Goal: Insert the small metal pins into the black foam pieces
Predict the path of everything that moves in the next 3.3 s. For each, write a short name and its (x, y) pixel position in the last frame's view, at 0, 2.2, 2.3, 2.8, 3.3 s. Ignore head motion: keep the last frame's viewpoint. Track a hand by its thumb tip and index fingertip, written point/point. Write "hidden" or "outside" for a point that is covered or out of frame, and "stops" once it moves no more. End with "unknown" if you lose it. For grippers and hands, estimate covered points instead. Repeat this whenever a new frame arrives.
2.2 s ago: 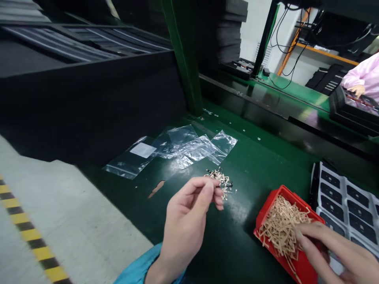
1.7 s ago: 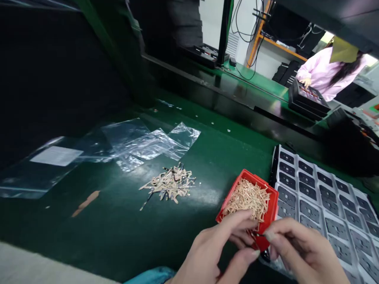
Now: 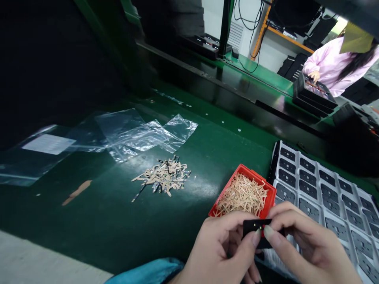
black rectangular foam piece: (262, 233) (246, 222) (248, 224) (239, 219) (240, 223)
left hand: (262, 229)/(268, 233) (232, 214)/(246, 229) (230, 215)/(242, 232) (223, 206)/(234, 230) (225, 211)/(242, 225)
right hand: (268, 232)/(267, 242) (253, 223)/(270, 185) (246, 220)/(257, 181) (257, 204)/(258, 181) (242, 207)/(244, 191)

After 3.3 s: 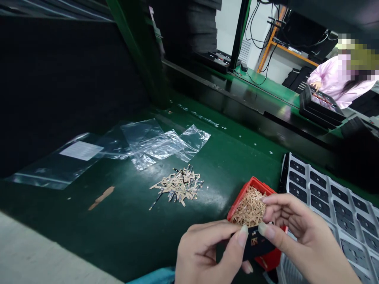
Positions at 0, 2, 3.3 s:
black rectangular foam piece: (258, 241) (254, 233) (256, 240)
left hand: (244, 227)/(261, 243) (240, 223)/(250, 233) (244, 225)/(249, 248)
right hand: (259, 223)/(260, 206) (278, 232)/(279, 211) (276, 218)/(278, 194)

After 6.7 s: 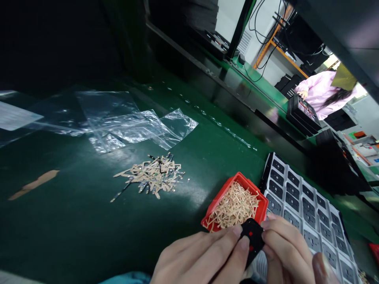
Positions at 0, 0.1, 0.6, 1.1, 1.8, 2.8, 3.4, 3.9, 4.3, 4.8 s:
black rectangular foam piece: hidden (249, 239) (244, 239) (254, 134) (254, 133) (254, 133) (254, 133) hidden hidden hidden
black rectangular foam piece: hidden hidden hidden hidden hidden hidden (273, 221) (270, 220) (269, 220) (264, 236)
thin black pin strip: hidden hidden hidden hidden (195, 194) (212, 210) (241, 232) (267, 252) (276, 240) (285, 227)
thin beige backing strip: hidden hidden hidden hidden hidden (210, 214) (193, 191) stops

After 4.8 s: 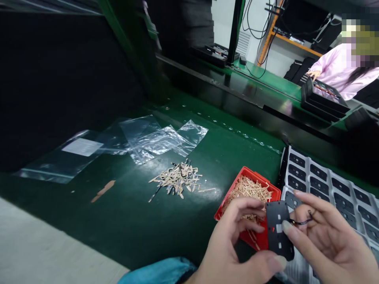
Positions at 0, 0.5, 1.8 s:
black rectangular foam piece: (280, 230) (247, 213) (248, 229)
thin black pin strip: (302, 221) (275, 216) (270, 217)
left hand: (280, 262)/(261, 207) (254, 215)/(253, 219) (260, 243)/(262, 216)
right hand: (285, 221)/(292, 195) (269, 215)/(265, 192) (261, 217)/(260, 195)

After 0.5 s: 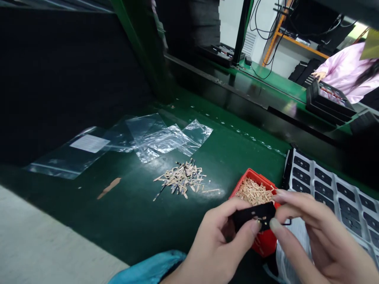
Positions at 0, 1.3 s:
black rectangular foam piece: (255, 218) (256, 235)
left hand: (261, 221)/(260, 224) (268, 250)/(271, 222)
right hand: (278, 221)/(276, 198) (269, 223)/(269, 200)

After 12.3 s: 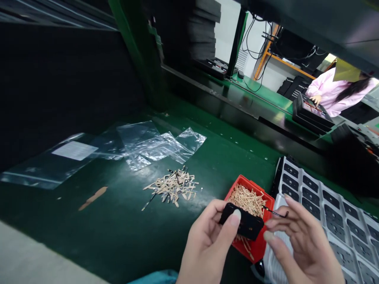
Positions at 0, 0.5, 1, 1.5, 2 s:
black rectangular foam piece: (242, 221) (244, 228) (248, 243) (252, 229) (250, 232)
thin black pin strip: (275, 212) (277, 208) (279, 203) (280, 199) (270, 225)
left hand: (242, 209)/(241, 217) (248, 215)/(245, 205) (257, 243)/(265, 233) (253, 231)/(254, 228) (260, 231)/(263, 227)

